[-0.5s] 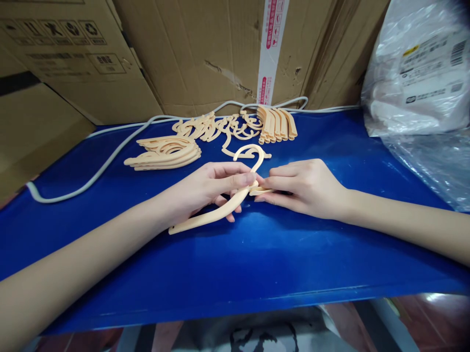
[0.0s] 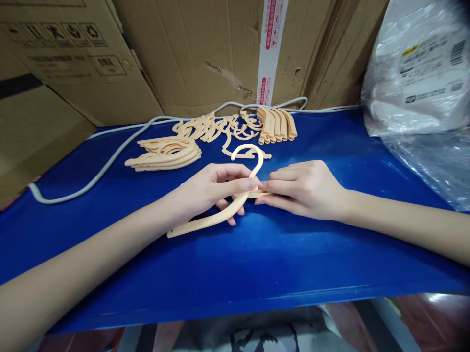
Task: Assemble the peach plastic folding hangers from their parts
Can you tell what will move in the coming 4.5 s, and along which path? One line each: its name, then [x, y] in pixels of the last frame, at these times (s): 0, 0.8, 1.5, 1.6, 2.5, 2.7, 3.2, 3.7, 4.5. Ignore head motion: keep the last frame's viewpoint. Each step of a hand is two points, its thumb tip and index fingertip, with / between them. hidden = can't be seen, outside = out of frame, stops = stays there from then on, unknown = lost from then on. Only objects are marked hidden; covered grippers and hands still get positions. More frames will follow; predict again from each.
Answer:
left hand: [259, 185]/[259, 190] [266, 182]/[256, 189] [257, 177]/[259, 185] [257, 176]/[257, 186] [256, 177]/[267, 183] [254, 178]/[266, 183] [256, 178]/[265, 184] [256, 179]/[262, 188] [259, 179]/[255, 193]

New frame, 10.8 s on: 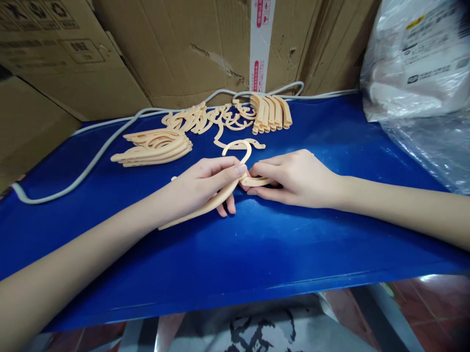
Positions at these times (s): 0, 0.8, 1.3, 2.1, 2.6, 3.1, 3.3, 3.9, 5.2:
peach plastic hanger arm piece: [258, 182] [259, 183] [259, 184] [260, 186] [260, 184] [265, 186] stops
left hand: [251, 169]/[243, 187] [249, 170]/[243, 188] [252, 171]/[246, 189] [252, 172]/[244, 190] [259, 173]/[244, 191] [262, 173]/[245, 190] [256, 174]/[245, 190] [259, 178]/[242, 192] [254, 181]/[243, 198]
right hand: [252, 191]/[256, 185] [250, 195]/[258, 187] [251, 196]/[261, 189] [252, 195]/[258, 189] [254, 194]/[257, 192] [257, 193]/[268, 194] [259, 191]/[273, 195] [259, 189]/[270, 192] [259, 192]/[267, 193]

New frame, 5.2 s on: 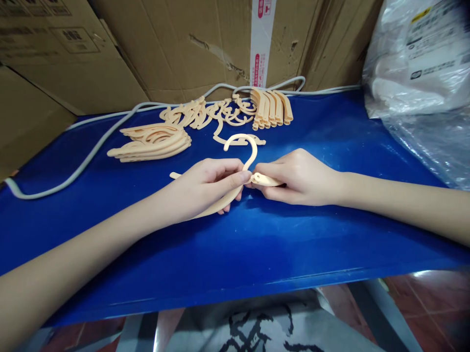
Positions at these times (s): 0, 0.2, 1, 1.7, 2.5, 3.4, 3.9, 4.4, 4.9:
peach plastic hanger arm piece: [268, 181] [267, 181] [267, 182] [266, 179] [276, 175] [268, 181] stops
right hand: [259, 187]/[266, 189] [258, 189]/[267, 188] [257, 188]/[268, 188] [258, 187]/[260, 186] [263, 180]/[266, 178] [260, 187]/[268, 191] [259, 187]/[267, 187] [261, 190]/[266, 192] [255, 192]/[265, 191]

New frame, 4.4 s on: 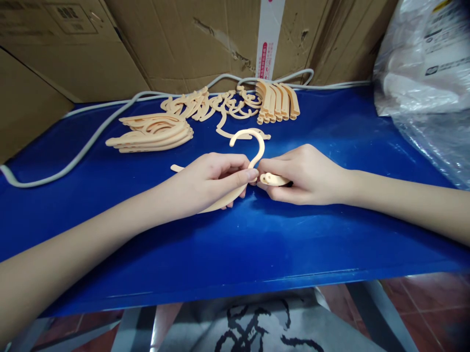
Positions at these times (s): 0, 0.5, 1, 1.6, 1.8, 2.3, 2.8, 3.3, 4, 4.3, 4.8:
peach plastic hanger arm piece: [275, 180] [273, 179] [274, 179] [273, 177] [274, 177] [274, 179] [276, 177] [284, 181] stops
right hand: [266, 186]/[271, 188] [260, 187]/[270, 187] [263, 186]/[278, 187] [261, 185]/[261, 184] [266, 182]/[271, 187] [263, 184]/[276, 187] [265, 183]/[268, 183] [278, 183]/[278, 193] [267, 180]/[277, 187] [266, 181]/[271, 185] [269, 181]/[261, 181]

